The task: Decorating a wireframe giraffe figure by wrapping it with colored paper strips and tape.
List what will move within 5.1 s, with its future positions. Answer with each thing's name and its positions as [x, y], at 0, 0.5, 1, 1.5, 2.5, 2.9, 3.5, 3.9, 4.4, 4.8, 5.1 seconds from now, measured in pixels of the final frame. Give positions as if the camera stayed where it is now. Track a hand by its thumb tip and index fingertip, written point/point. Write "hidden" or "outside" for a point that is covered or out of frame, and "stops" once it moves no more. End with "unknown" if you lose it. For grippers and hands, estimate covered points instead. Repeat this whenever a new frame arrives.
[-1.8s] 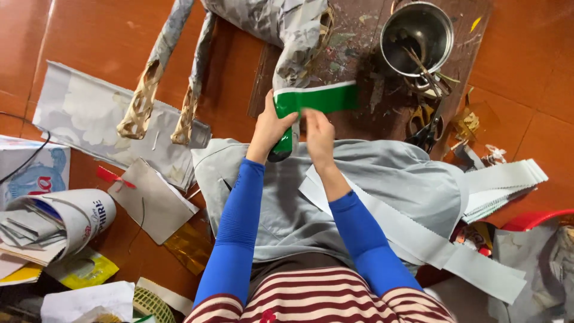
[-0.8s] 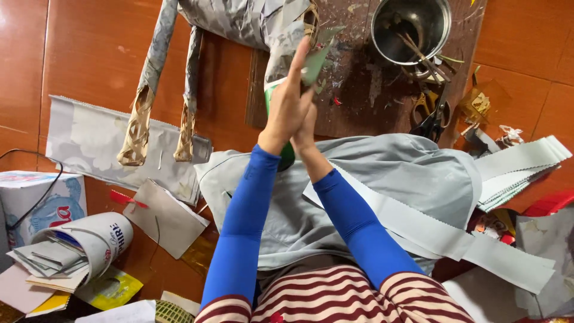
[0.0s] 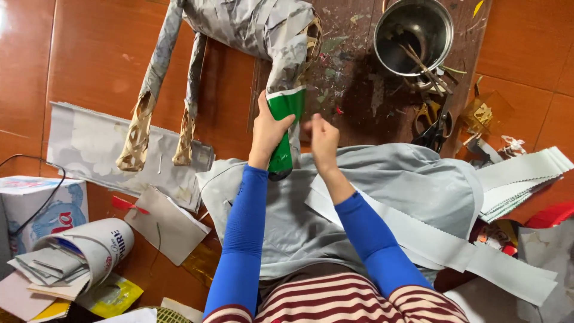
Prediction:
paper-covered wicker giraffe figure: [249, 22] [249, 21] [247, 14] [242, 20] [245, 27] [239, 25] stops
shiny green paper strip: [287, 112] [284, 118] [283, 127] [284, 126] [290, 125] [289, 125] [290, 126] [287, 123] [290, 130] [289, 127] [289, 123]
wooden glue stick: [423, 67] [423, 67] [423, 67] [414, 53] [291, 111] [289, 115] [280, 83] [429, 42] [419, 63] stops
left hand: [291, 116]/[262, 88] [297, 125]/[268, 89] [264, 82]/[267, 81] [266, 84]/[264, 77] [248, 84]/[263, 78] [228, 89]/[258, 79] [229, 88]/[261, 69] [235, 85]/[271, 70] [242, 87]/[276, 71] [242, 85]/[276, 69] [253, 86]/[268, 73]
right hand: [309, 116]/[304, 121] [289, 79]/[272, 87] [289, 83]/[284, 87] [419, 63]/[419, 64] [318, 137]/[308, 124] [314, 145]/[301, 121] [312, 118]/[298, 103] [440, 71]/[438, 65] [266, 88]/[281, 89] [276, 86]/[287, 88] [277, 84]/[288, 86]

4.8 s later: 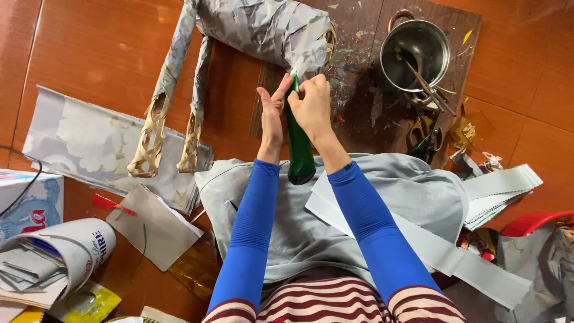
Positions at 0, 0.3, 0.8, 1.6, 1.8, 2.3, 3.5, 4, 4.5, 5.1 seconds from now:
paper-covered wicker giraffe figure: [263, 29] [262, 30] [261, 27] [267, 27] [267, 27] [265, 30] [368, 44] [368, 44] hidden hidden
shiny green paper strip: [298, 135] [296, 131] [294, 117] [297, 114] [297, 113] [295, 115] [465, 130] stops
stack of grey patterned sheets: [536, 267] [536, 267] [536, 267] [536, 267] [536, 267] [536, 267] [536, 267] outside outside outside
left hand: [259, 89]/[292, 76] [269, 91]/[283, 79] [299, 120]/[285, 103] [298, 120]/[286, 100] [299, 119]/[287, 99] [292, 121]/[281, 106] [235, 145]/[245, 138] [262, 148]/[262, 139] [267, 145]/[267, 139] [348, 204]/[354, 198]
right hand: [291, 93]/[301, 96] [292, 91]/[302, 94] [293, 90]/[303, 94] [295, 91]/[328, 60] [298, 92]/[328, 61] [295, 90]/[327, 67] [477, 227]/[477, 226] [468, 263]/[471, 262] [481, 285]/[502, 281] [434, 282]/[441, 269]

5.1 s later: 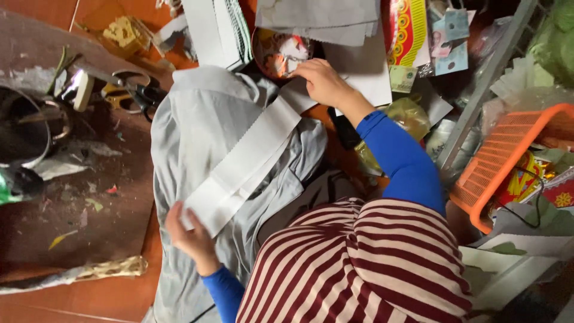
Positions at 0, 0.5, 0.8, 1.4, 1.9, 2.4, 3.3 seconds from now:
stack of grey patterned sheets: [318, 16] [318, 16] [318, 16] [318, 16] [318, 16] [318, 16] outside
red and yellow decorative paper pack: [406, 31] [411, 19] [407, 17] [418, 16] stops
green banknote: [403, 78] [415, 64] [422, 57] [435, 43] hidden hidden hidden
blue and pink banknotes: [450, 41] [450, 41] [450, 41] [457, 30] [455, 41] [453, 52] [453, 52]
left hand: [187, 210]/[180, 204] [282, 201]/[281, 194] [283, 195]/[282, 184] [280, 195]/[279, 186] [280, 192]/[279, 185] stops
right hand: [311, 80]/[294, 73] [387, 39]/[388, 32] [379, 41]/[380, 37] [439, 51]/[445, 53] [431, 26]/[430, 18] [382, 20]/[388, 12] outside

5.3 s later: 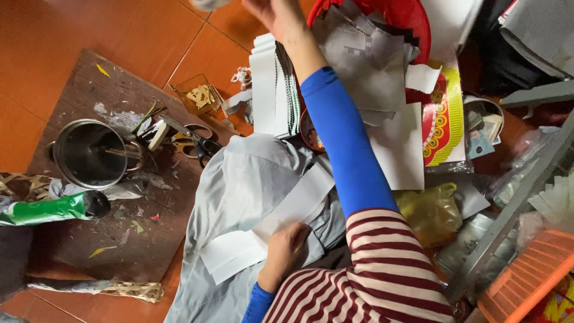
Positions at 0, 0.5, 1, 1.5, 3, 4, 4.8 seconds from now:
stack of grey patterned sheets: [363, 67] [354, 67] [351, 69] [348, 69] [329, 79] [289, 108] [237, 191]
left hand: [307, 233]/[308, 231] [307, 233]/[306, 230] [308, 233]/[308, 230] [309, 232]/[308, 230] [311, 232]/[310, 230] [272, 211]/[269, 194] [237, 215]/[237, 196]
right hand: outside [377, 51]/[404, 27] [391, 62]/[391, 45] [372, 85]/[366, 75] [370, 120]/[362, 106] [362, 78]/[368, 57] [294, 165]/[297, 129]

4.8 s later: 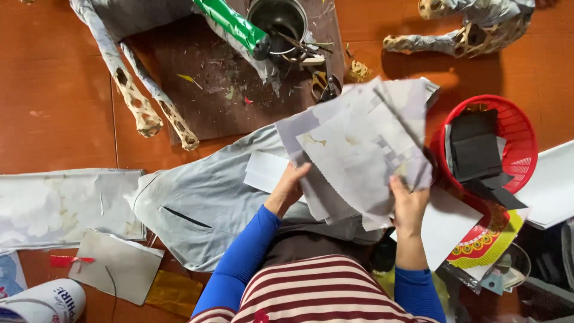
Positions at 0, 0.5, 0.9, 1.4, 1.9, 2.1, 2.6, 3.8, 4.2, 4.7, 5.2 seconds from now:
stack of grey patterned sheets: [359, 148] [349, 144] [351, 147] [340, 153] [345, 160] [343, 158] [334, 162] [294, 154] [280, 152] [316, 138] [328, 130]
left hand: [304, 162]/[312, 151] [315, 165]/[318, 161] [316, 167]/[317, 162] [308, 166]/[313, 164] [314, 166]/[315, 159] [312, 166]/[313, 159] [305, 156]/[310, 147] [259, 156]/[276, 147] [206, 176]/[237, 163] [278, 161]/[280, 149] [293, 154]/[294, 133]
right hand: [390, 176]/[416, 160] [330, 197]/[340, 167] [324, 192]/[324, 185] [384, 130]/[392, 120] [367, 143]/[378, 119] [368, 147]/[377, 123] [355, 196]/[347, 167] [333, 164]/[331, 153] [317, 157]/[333, 127] [355, 158]/[391, 107] [373, 167]/[378, 148]

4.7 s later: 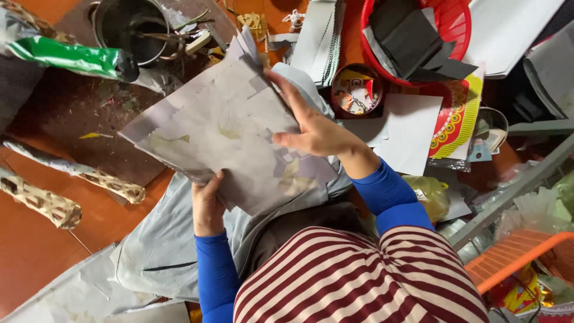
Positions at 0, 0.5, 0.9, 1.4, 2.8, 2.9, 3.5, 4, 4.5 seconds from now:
stack of grey patterned sheets: [233, 135] [236, 122] [266, 189] [230, 166] hidden hidden hidden hidden hidden
black paper piece: [405, 38] [405, 38] [405, 38] [405, 38] [439, 14] [438, 19] [434, 20] [316, 37] [188, 213]
left hand: [220, 172]/[218, 159] [221, 163]/[208, 143] [212, 190]/[217, 171] [183, 188]/[195, 161] [289, 192]/[304, 200] [289, 190]/[304, 198] [287, 190]/[304, 196] [223, 209]/[244, 189] [172, 218]/[183, 210]
right hand: [271, 138]/[268, 68] [298, 133]/[293, 110] [313, 148]/[298, 145] [295, 133]/[273, 96] [406, 36]/[416, 19] [413, 36]/[418, 28] [414, 27]/[424, 33] [283, 82]/[295, 86] [141, 235]/[140, 232]

